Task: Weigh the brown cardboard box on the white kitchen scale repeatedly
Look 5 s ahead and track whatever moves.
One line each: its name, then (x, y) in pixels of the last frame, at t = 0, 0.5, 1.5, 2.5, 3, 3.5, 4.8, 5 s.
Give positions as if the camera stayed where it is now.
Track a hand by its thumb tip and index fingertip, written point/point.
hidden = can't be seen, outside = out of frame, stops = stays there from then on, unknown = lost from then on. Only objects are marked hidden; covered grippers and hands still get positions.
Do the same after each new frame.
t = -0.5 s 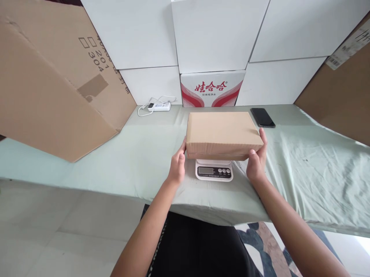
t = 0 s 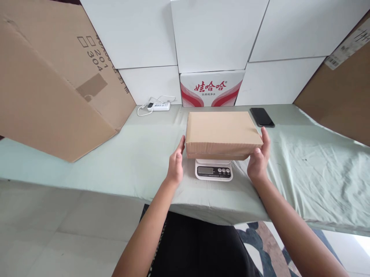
small brown cardboard box: (223, 135) (223, 135) (222, 122) (215, 115) (213, 117) stops
left hand: (177, 150)/(185, 135) (177, 149)/(186, 136) (178, 136)/(189, 125) (187, 118)/(194, 117) (186, 119)/(194, 118) unknown

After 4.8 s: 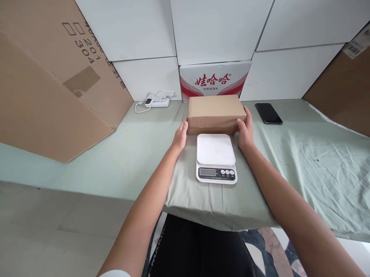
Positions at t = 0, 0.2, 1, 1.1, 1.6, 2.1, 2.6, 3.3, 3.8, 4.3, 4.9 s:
small brown cardboard box: (216, 115) (216, 115) (225, 127) (225, 130) (224, 133) (224, 132) (224, 132) (222, 134) (219, 108) (220, 114) (218, 115)
left hand: (186, 119)/(191, 117) (186, 119)/(193, 117) (188, 147)/(193, 127) (187, 153)/(193, 132) (186, 153)/(190, 133) (171, 146)/(175, 131) (173, 144)/(180, 132) (180, 154)/(188, 137) (186, 113)/(192, 112) (188, 117)/(193, 118) (186, 119)/(193, 121)

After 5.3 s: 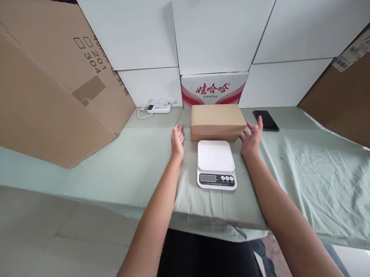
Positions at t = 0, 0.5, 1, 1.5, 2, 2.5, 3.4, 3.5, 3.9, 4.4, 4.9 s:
small brown cardboard box: (217, 122) (217, 122) (218, 122) (221, 119) (225, 140) (224, 141) (225, 142) (225, 141) (225, 142) (231, 104) (222, 120)
left hand: (170, 126)/(177, 122) (177, 125)/(184, 123) (184, 126)/(194, 124) (184, 133)/(191, 125) (182, 159)/(192, 146) (182, 157)/(187, 144) (183, 157)/(191, 146) (183, 157)/(191, 146) (183, 157)/(190, 146) (183, 126)/(191, 115) (189, 126)/(196, 124)
right hand: (255, 124)/(257, 116) (243, 126)/(244, 118) (242, 125)/(236, 119) (242, 133)/(250, 113) (249, 159)/(257, 136) (253, 157)/(257, 137) (260, 156)/(259, 135) (259, 156)/(259, 136) (258, 157)/(260, 136) (260, 134)/(271, 104) (240, 133)/(251, 112)

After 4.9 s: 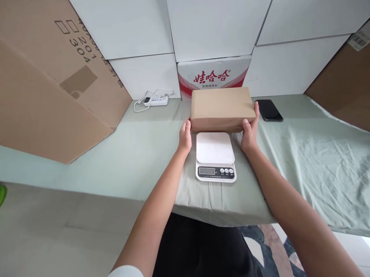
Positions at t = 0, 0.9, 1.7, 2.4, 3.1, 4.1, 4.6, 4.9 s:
small brown cardboard box: (222, 110) (219, 114) (218, 114) (223, 113) (226, 131) stops
left hand: (187, 117)/(195, 115) (162, 118)/(169, 113) (183, 117)/(193, 118) (178, 130)/(190, 119) (177, 148)/(190, 135) (181, 152)/(189, 136) stops
right hand: (241, 123)/(253, 101) (265, 115)/(268, 107) (242, 122)/(245, 106) (249, 132)/(261, 103) (255, 148)/(265, 123) (263, 147)/(263, 124) stops

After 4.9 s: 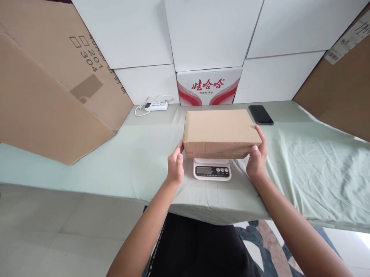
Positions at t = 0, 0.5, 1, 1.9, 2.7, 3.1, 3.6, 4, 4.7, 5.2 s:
small brown cardboard box: (221, 135) (221, 134) (221, 106) (212, 117) (213, 118) (213, 118) (213, 115) (218, 124) (219, 134) (219, 129)
left hand: (179, 152)/(186, 138) (180, 150)/(189, 139) (182, 118)/(191, 113) (183, 121)/(190, 120) (183, 122)/(190, 122) (184, 122)/(190, 121) (186, 122)/(191, 118) (180, 143)/(185, 128) (181, 154)/(186, 138) (181, 146)/(188, 134)
right hand: (252, 147)/(253, 127) (248, 147)/(252, 127) (241, 119)/(252, 97) (229, 123)/(236, 108) (229, 124)/(237, 111) (228, 125)/(236, 110) (229, 124)/(236, 108) (234, 142)/(253, 115) (244, 149)/(254, 127) (244, 144)/(255, 120)

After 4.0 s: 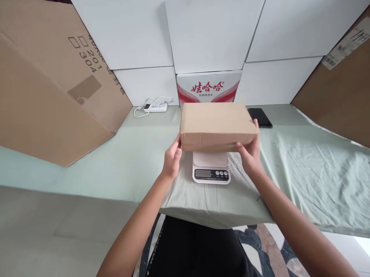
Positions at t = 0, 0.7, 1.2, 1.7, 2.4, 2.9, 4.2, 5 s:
small brown cardboard box: (217, 127) (220, 137) (220, 131) (209, 116) (211, 119) (211, 119) (212, 119) (223, 136)
left hand: (179, 146)/(184, 130) (180, 157)/(185, 140) (180, 149)/(187, 136) (182, 121)/(186, 119) (186, 124)/(189, 122) (186, 125)/(188, 122) (187, 125)/(189, 121) (184, 158)/(188, 139)
right hand: (233, 145)/(252, 119) (243, 153)/(253, 131) (243, 147)/(254, 123) (235, 121)/(232, 108) (232, 123)/(234, 111) (233, 123)/(234, 112) (226, 126)/(231, 112) (243, 154)/(257, 133)

